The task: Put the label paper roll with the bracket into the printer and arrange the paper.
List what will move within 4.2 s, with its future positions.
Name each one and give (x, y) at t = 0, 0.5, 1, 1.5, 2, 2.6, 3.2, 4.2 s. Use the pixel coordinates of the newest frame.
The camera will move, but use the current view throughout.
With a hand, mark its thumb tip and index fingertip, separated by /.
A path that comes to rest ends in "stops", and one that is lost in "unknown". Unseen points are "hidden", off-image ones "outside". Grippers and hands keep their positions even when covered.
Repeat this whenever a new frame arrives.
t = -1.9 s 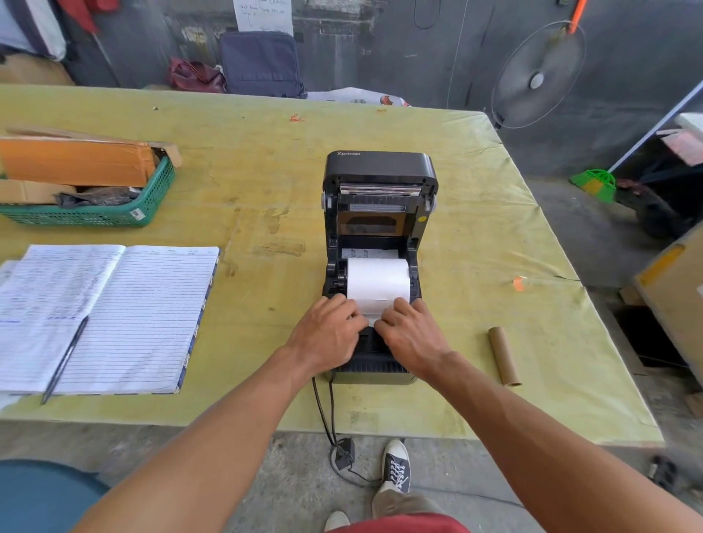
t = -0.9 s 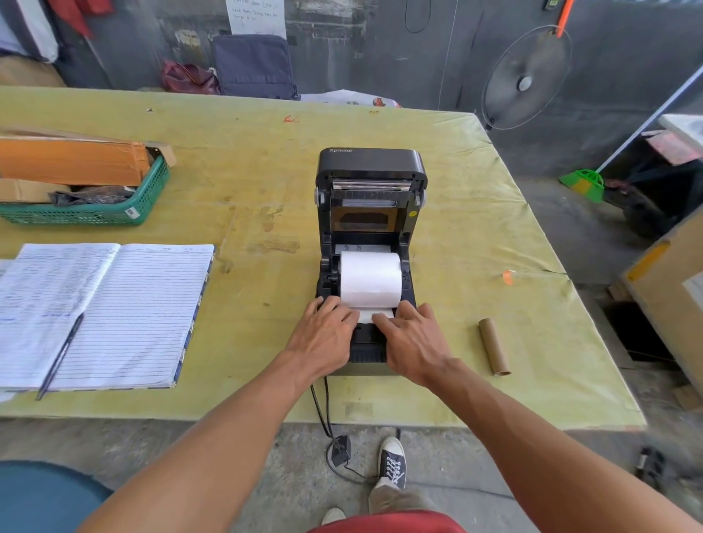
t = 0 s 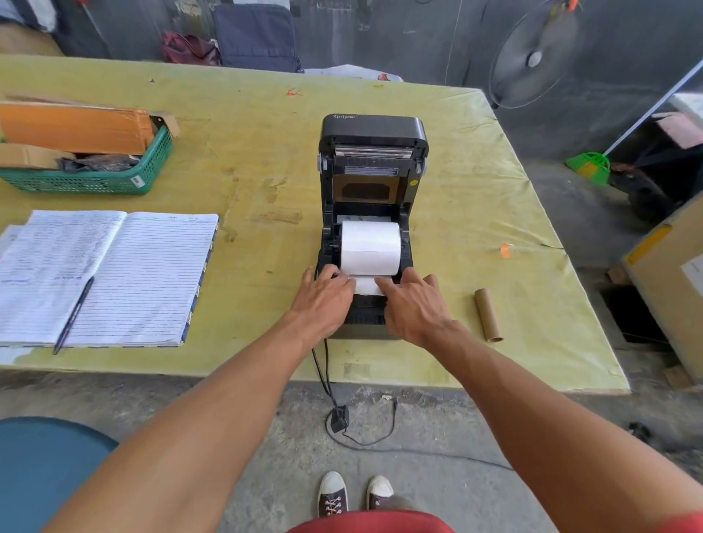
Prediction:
left hand: (331, 296)/(349, 288) (333, 290)/(344, 297) (340, 294)/(346, 301) (359, 316)/(352, 308) (346, 333)/(354, 333) (341, 326)/(361, 296) (345, 340)/(362, 306) (349, 363)/(360, 322)
right hand: (394, 303)/(384, 293) (380, 288)/(382, 295) (378, 291)/(382, 299) (387, 307)/(383, 309) (376, 344)/(377, 321) (395, 336)/(381, 297) (394, 341)/(379, 303) (375, 350)/(380, 313)

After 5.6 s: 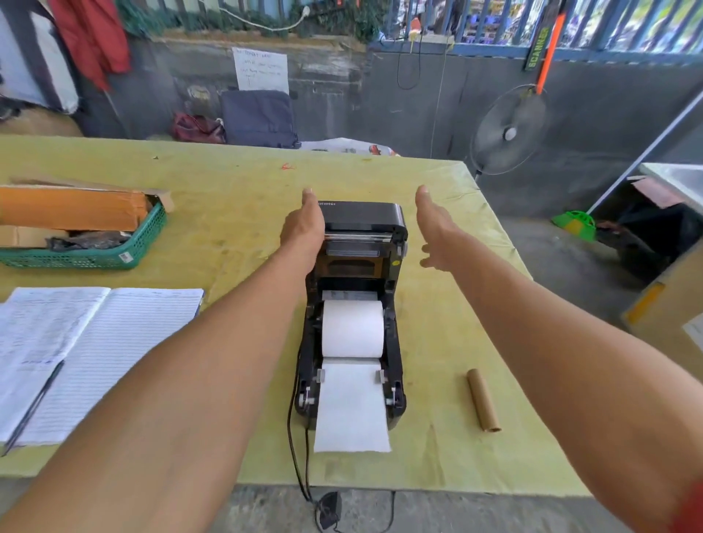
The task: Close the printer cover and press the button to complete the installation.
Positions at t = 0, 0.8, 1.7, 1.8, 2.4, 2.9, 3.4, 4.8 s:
black label printer cover: (360, 236) (359, 313) (351, 349) stops
left hand: (308, 189)/(315, 220) (302, 292)/(313, 315) (303, 369)/(299, 400) (304, 372)/(299, 399) (317, 383)/(292, 347) stops
right hand: (423, 188)/(424, 211) (406, 287)/(401, 312) (387, 366)/(394, 384) (387, 370)/(394, 387) (375, 408)/(404, 355) (386, 402)/(411, 350) (379, 393)/(414, 348) (377, 392)/(413, 347)

